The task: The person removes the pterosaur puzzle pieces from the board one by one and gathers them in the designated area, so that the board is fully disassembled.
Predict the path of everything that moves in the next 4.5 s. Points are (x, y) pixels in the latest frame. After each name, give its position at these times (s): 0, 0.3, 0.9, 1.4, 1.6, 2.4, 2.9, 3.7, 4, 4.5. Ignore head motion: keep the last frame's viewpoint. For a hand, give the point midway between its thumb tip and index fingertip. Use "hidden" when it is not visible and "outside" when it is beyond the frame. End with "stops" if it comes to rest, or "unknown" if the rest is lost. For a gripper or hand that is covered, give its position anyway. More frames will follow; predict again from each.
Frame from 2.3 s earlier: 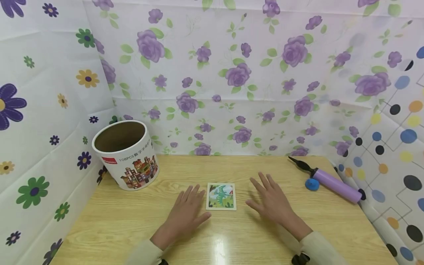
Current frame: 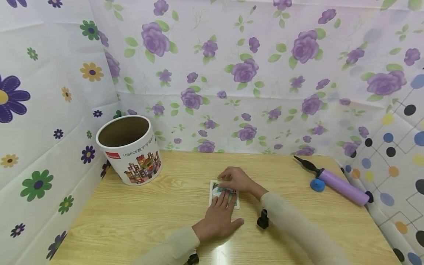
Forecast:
puzzle corner piece with dark green foliage: (216, 185) (217, 185) (218, 184) (218, 184) (218, 184) (223, 180) (245, 180) (249, 182) stops
right hand: (215, 180) (212, 183) (212, 185) (212, 185) (212, 184) (222, 175) (242, 173) (245, 177) stops

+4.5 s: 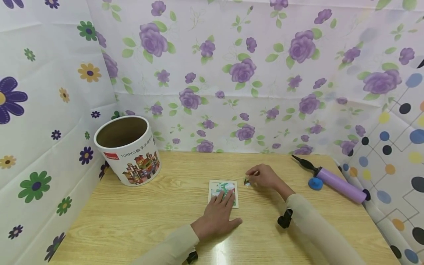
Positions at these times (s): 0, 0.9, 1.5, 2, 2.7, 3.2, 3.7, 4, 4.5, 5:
puzzle piece with teal pterosaur head: (223, 185) (223, 185) (223, 185) (221, 186) (223, 186) (222, 185) (232, 181) (244, 179) (256, 181) (259, 183)
right hand: (244, 175) (221, 178) (216, 183) (216, 185) (217, 181) (218, 180) (231, 175) (240, 174) (253, 175) (254, 177)

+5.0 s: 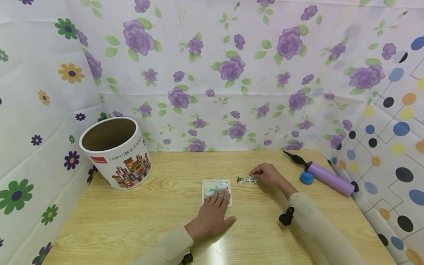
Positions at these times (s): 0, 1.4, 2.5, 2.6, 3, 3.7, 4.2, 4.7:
pale sky corner puzzle piece: (225, 185) (225, 185) (225, 185) (225, 185) (226, 185) (229, 183) (248, 181) (263, 180)
right hand: (247, 175) (230, 176) (218, 183) (218, 184) (218, 185) (225, 177) (245, 175) (259, 173)

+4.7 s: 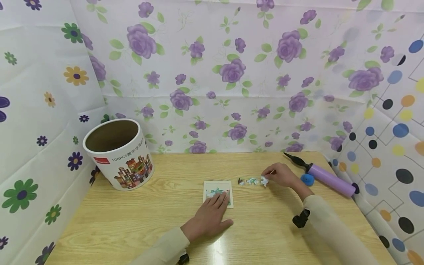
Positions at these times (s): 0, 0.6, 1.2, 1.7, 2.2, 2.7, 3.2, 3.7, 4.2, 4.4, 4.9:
right hand: (259, 175) (259, 176) (258, 175) (251, 174) (237, 176) (222, 179) (210, 184) (204, 187) stops

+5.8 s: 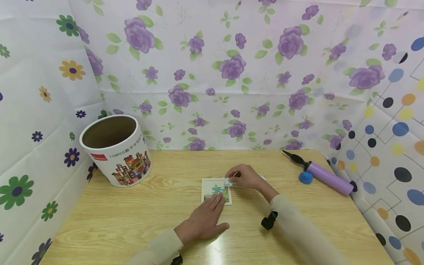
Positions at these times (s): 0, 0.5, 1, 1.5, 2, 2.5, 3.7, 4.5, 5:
pale blue-white edge puzzle piece: (228, 183) (240, 186) (241, 189) stops
right hand: (224, 177) (235, 180) (237, 185) (237, 185) (233, 183) (227, 183) (214, 185) (213, 183) (223, 178)

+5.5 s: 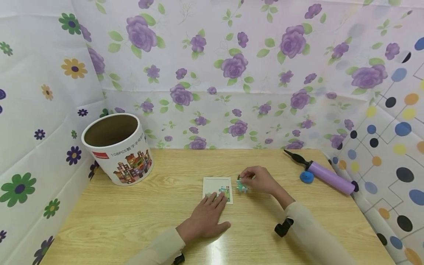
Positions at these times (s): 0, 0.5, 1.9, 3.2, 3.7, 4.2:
puzzle piece with teal pterosaur body: (241, 186) (252, 190) (254, 190) hidden hidden hidden
right hand: (237, 179) (249, 181) (249, 182) (224, 182) (221, 184) (220, 187)

